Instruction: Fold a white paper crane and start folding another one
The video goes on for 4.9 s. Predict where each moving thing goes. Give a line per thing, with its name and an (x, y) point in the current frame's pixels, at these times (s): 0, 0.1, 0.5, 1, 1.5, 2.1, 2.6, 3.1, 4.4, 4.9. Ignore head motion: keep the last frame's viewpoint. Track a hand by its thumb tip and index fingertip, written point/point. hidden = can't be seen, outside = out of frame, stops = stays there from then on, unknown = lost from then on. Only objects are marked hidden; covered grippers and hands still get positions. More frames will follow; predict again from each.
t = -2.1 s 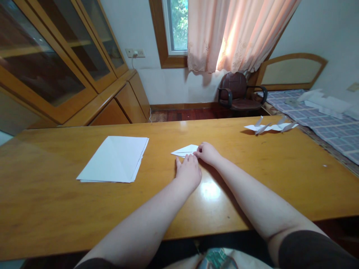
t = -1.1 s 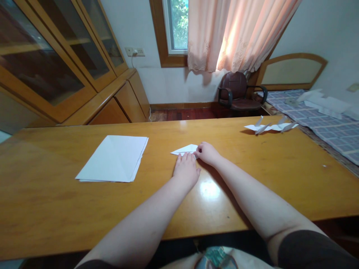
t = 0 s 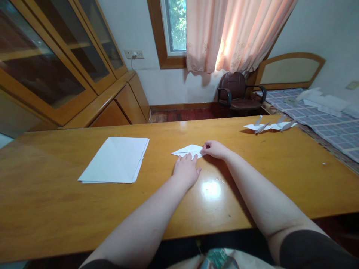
left hand: (201, 168)/(197, 155) (201, 169)/(197, 155) (199, 167)/(189, 157) (189, 159)/(185, 156) (199, 163)/(195, 149) (202, 163)/(195, 149) (202, 163)/(195, 149) (202, 164)/(195, 149) (185, 152)/(186, 153) (180, 149)/(180, 147)
right hand: (202, 153)/(204, 152) (201, 154)/(204, 152) (202, 155)/(204, 152) (201, 155)/(204, 152) (203, 149)/(206, 148) (198, 149)/(200, 151) (201, 149)/(202, 150) (209, 145)/(209, 146) (194, 155)/(189, 146) (194, 155)/(190, 145)

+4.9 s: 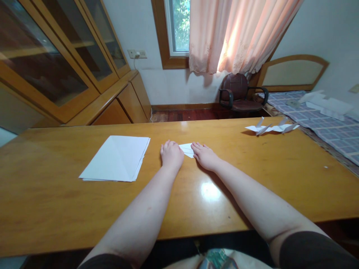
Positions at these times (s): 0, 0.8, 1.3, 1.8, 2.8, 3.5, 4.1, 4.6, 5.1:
left hand: (180, 149)/(181, 147) (198, 160)/(194, 147) (198, 161)/(196, 152) (190, 156)/(193, 152) (193, 153)/(191, 154) (193, 155)/(191, 157) (191, 152)/(190, 154) (192, 153)/(190, 153) (194, 156)/(194, 157)
right hand: (194, 155)/(191, 146) (199, 149)/(199, 148) (199, 150)/(195, 147) (198, 152)/(198, 146) (196, 153)/(194, 152) (196, 154)/(195, 155) (196, 150)/(198, 153) (194, 154)/(196, 153) (194, 156)/(196, 156)

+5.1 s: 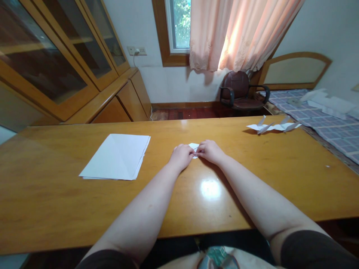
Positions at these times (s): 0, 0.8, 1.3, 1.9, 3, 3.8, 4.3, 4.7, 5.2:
left hand: (195, 154)/(195, 156) (192, 152)/(189, 154) (191, 152)/(189, 153) (197, 158)/(197, 154) (202, 167)/(197, 155) stops
right hand: (195, 155)/(197, 155) (197, 152)/(200, 154) (197, 151)/(201, 153) (197, 151)/(200, 153) (196, 151)/(200, 153) (196, 151)/(200, 153) (196, 150)/(200, 152) (196, 151)/(201, 153) (204, 152)/(208, 151)

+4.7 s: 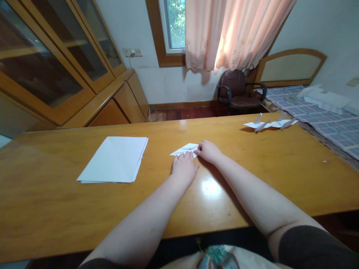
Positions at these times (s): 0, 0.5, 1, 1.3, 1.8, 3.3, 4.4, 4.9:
left hand: (199, 165)/(193, 153) (199, 165)/(193, 153) (198, 166)/(193, 153) (198, 166)/(193, 153) (198, 166)/(193, 153) (192, 152)/(190, 153) (176, 144)/(174, 142) (188, 154)/(183, 144)
right hand: (195, 151)/(199, 152) (203, 152)/(207, 150) (195, 153)/(198, 155) (197, 153)/(198, 154) (208, 146)/(208, 146) (192, 154)/(188, 145) (194, 151)/(190, 145) (194, 151)/(194, 148)

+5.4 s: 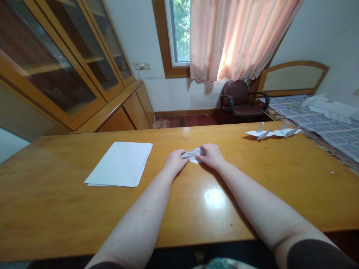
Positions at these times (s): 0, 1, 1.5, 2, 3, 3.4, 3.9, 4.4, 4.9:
left hand: (189, 159)/(189, 156) (199, 163)/(191, 151) (195, 163)/(180, 151) (195, 160)/(194, 153) (192, 157)/(191, 160) (192, 157)/(191, 159) (192, 157)/(191, 159) (194, 165)/(196, 162) (194, 169)/(196, 160)
right hand: (197, 156)/(199, 151) (193, 160)/(193, 149) (202, 152)/(202, 144) (198, 161)/(195, 154) (199, 156)/(201, 158) stops

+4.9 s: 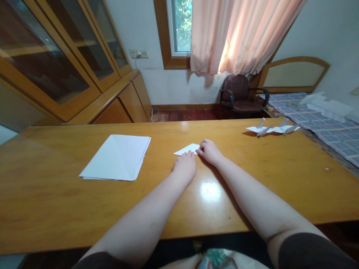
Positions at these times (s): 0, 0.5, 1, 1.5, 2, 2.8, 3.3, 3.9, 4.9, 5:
left hand: (193, 163)/(195, 154) (191, 153)/(189, 153) (190, 152)/(189, 154) (193, 152)/(189, 153) (192, 151)/(189, 152) (192, 151)/(189, 152) (191, 151)/(189, 152) (190, 153)/(188, 155) (188, 151)/(188, 151) (190, 152)/(188, 150)
right hand: (196, 150)/(200, 152) (197, 150)/(199, 153) (197, 150)/(200, 153) (197, 150)/(202, 151) (204, 146)/(208, 147) (203, 153)/(207, 151) (200, 149)/(203, 152) (197, 151)/(201, 153) stops

